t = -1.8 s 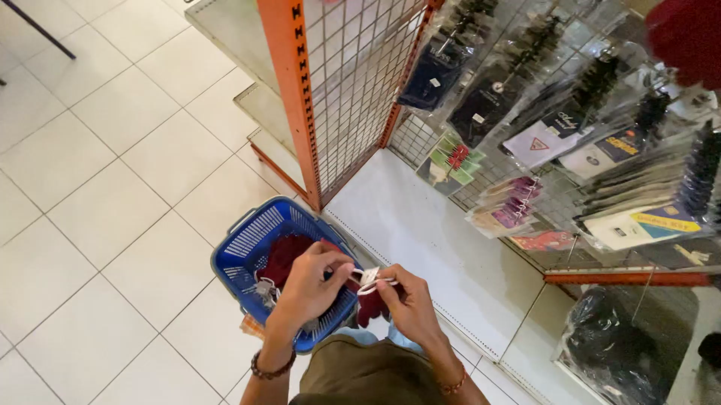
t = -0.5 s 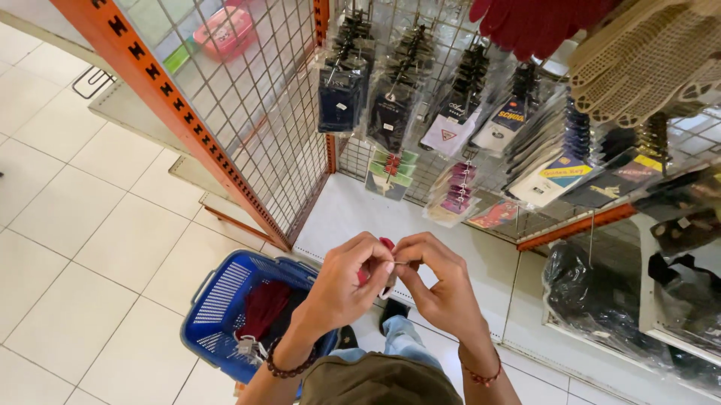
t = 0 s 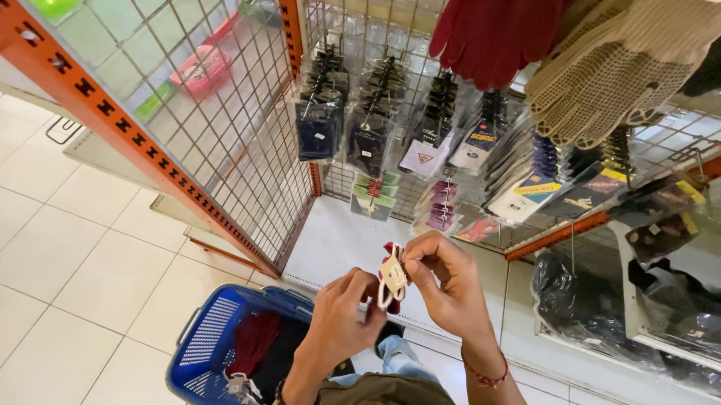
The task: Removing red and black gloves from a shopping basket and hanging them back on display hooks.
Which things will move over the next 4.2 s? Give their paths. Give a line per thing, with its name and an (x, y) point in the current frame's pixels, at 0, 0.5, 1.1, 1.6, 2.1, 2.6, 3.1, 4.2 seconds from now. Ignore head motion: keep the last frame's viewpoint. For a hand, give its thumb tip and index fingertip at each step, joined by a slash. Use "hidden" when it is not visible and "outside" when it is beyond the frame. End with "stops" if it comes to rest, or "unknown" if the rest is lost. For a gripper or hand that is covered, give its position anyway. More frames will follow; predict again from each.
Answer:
red gloves with white cuffs: (389, 283) (408, 251) (443, 189) (478, 64) (470, 45) (481, 15) (473, 15) (515, 48)
red gloves with white cuffs and white tag: hidden hidden hidden hidden outside (405, 31) (475, 95) hidden
left hand: (380, 306)/(376, 287) (410, 239)/(405, 227) (465, 142)/(473, 111) outside outside outside outside (320, 280)/(320, 270)
right hand: (409, 263)/(410, 264) (441, 205)/(445, 208) (533, 86)/(536, 77) outside outside outside outside (379, 277)/(375, 251)

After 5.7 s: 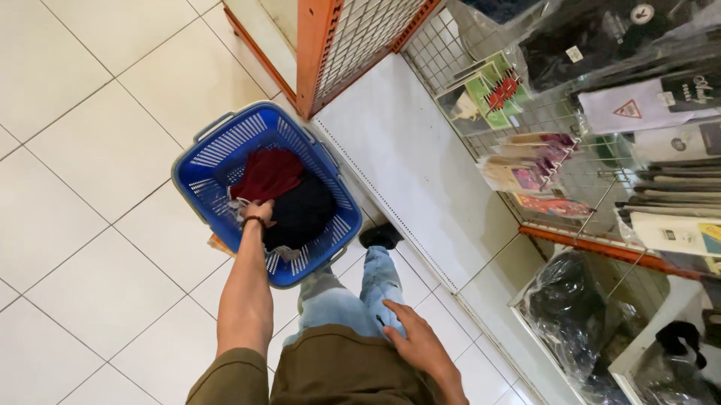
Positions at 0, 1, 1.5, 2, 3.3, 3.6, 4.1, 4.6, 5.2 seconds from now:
red gloves with white cuffs and white tag: hidden hidden hidden (450, 253) outside outside outside outside outside
left hand: (273, 198)/(262, 198) (316, 218)/(314, 197) (434, 308)/(457, 289) (508, 355)/(538, 337) unknown
right hand: (384, 330)/(384, 301) (394, 312)/(388, 283) (486, 286)/(500, 251) (588, 329)/(596, 319) unknown

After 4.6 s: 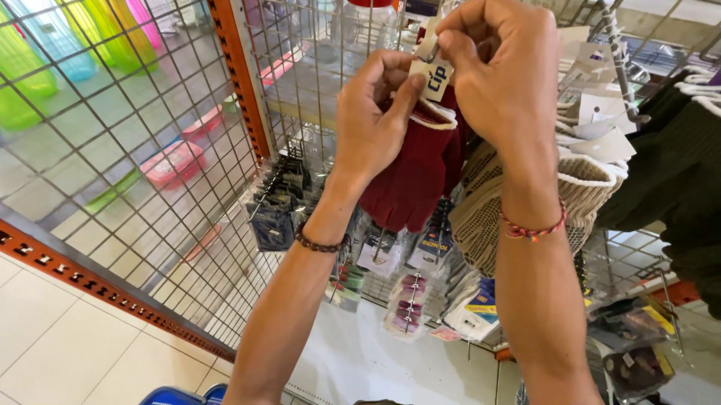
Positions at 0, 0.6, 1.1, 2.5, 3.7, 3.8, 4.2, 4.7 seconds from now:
red gloves with white cuffs and white tag: (411, 171) (453, 167) stops
left hand: (421, 75)/(418, 66) (320, 219)/(314, 206) outside outside outside outside outside outside
right hand: (451, 37)/(446, 34) (426, 268)/(424, 257) outside outside outside outside outside outside

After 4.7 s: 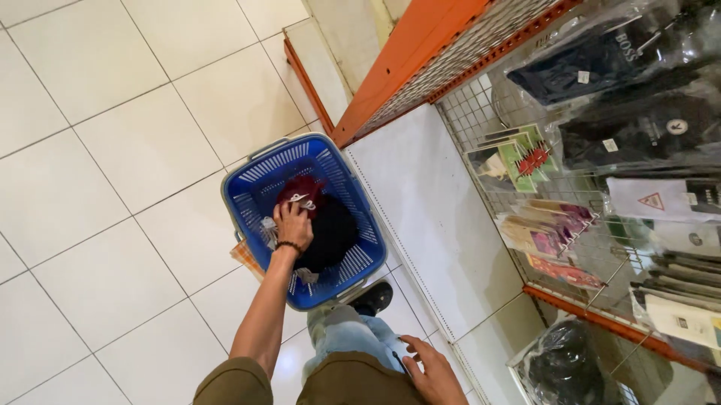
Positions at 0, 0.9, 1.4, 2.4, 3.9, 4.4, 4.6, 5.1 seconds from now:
red gloves with purple tag: (300, 197) outside outside outside outside outside outside outside
left hand: (309, 221)/(307, 206) outside outside outside outside outside outside outside
right hand: (404, 358)/(403, 337) outside/(502, 400) outside outside outside outside outside outside

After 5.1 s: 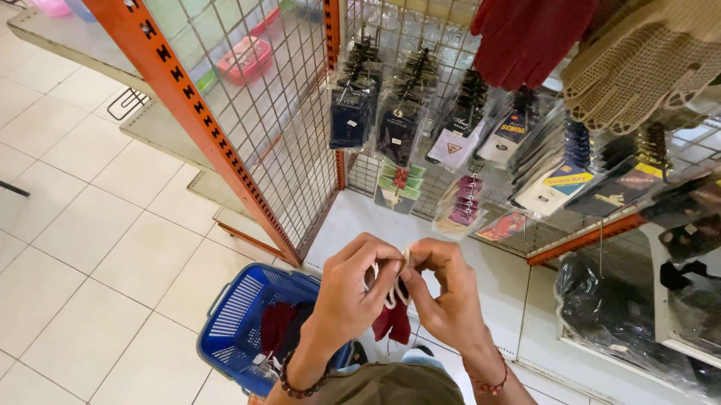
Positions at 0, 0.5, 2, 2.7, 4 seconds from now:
red gloves with purple tag: (392, 313) (382, 285) (386, 303) (363, 305) (427, 255)
left hand: (397, 262)/(397, 258) (386, 251)/(383, 249) (381, 253)/(380, 255) (379, 264)/(379, 263) (430, 272)/(428, 207)
right hand: (406, 272)/(415, 251) (411, 258)/(416, 247) (386, 292)/(392, 273) (405, 286)/(404, 273) (460, 215)/(471, 212)

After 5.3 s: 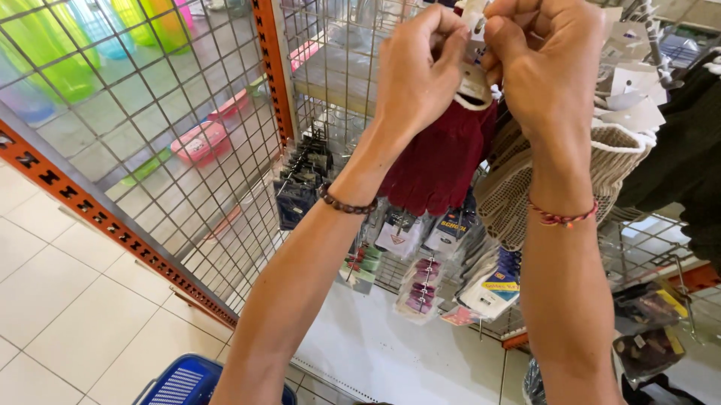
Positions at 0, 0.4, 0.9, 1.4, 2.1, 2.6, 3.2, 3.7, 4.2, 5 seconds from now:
red gloves with purple tag: (437, 158) (438, 145) (442, 141) stops
red gloves with white cuffs: hidden hidden hidden hidden (231, 403) (231, 403) (229, 404) (214, 397) outside outside
left hand: (466, 28)/(465, 35) (474, 9)/(470, 17) (451, 19)/(452, 14) (332, 164)/(333, 153) outside outside outside outside outside/(165, 393) outside
right hand: (491, 14)/(491, 21) (495, 14)/(498, 9) (478, 31)/(491, 20) (437, 199)/(454, 185) (303, 385)/(298, 376) outside outside outside outside outside

